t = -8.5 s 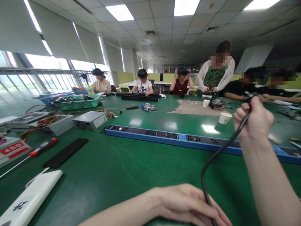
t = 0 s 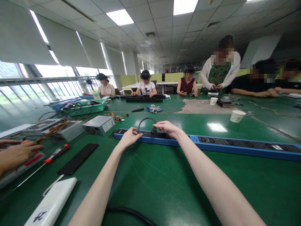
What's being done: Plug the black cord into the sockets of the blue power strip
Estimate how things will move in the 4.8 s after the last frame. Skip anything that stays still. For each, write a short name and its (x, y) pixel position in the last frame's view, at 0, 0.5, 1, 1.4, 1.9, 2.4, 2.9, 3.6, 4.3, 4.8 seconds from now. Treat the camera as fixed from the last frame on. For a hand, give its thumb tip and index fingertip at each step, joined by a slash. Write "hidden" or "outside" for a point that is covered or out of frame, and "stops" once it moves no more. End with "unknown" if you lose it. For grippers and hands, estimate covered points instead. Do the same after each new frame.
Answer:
black power cord with plug: (138, 129) (126, 147) (135, 148) (144, 160) (158, 175) (157, 175) (161, 175) (181, 164) (181, 163) (184, 164)
left hand: (142, 134)/(138, 130) (166, 124)/(170, 120) (195, 155)/(198, 152) (202, 174)/(206, 187) (162, 145)/(164, 134) (162, 146)/(164, 134) (161, 145)/(164, 134) (170, 151)/(177, 139) stops
right hand: (154, 126)/(155, 127) (177, 129)/(174, 126) (179, 125)/(180, 129) (179, 124)/(179, 127) (174, 131)/(175, 131) (170, 134)/(171, 131) (176, 120)/(177, 119) (218, 121)/(220, 121) (197, 135)/(197, 134) (207, 125)/(207, 125)

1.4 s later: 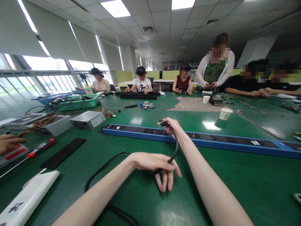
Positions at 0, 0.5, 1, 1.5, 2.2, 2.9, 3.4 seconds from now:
black power cord with plug: (125, 153) (142, 168) (141, 168) (141, 167) (164, 157) (165, 157) (166, 158)
left hand: (176, 165)/(179, 177) (148, 140)/(151, 129) (148, 140)/(150, 129) (148, 140)/(150, 129) (155, 145)/(162, 134) stops
right hand: (164, 119)/(165, 122) (160, 126)/(162, 127) (157, 129)/(157, 126) (160, 115)/(162, 114) (201, 117)/(203, 117) (182, 130)/(183, 130) (190, 121)/(191, 120)

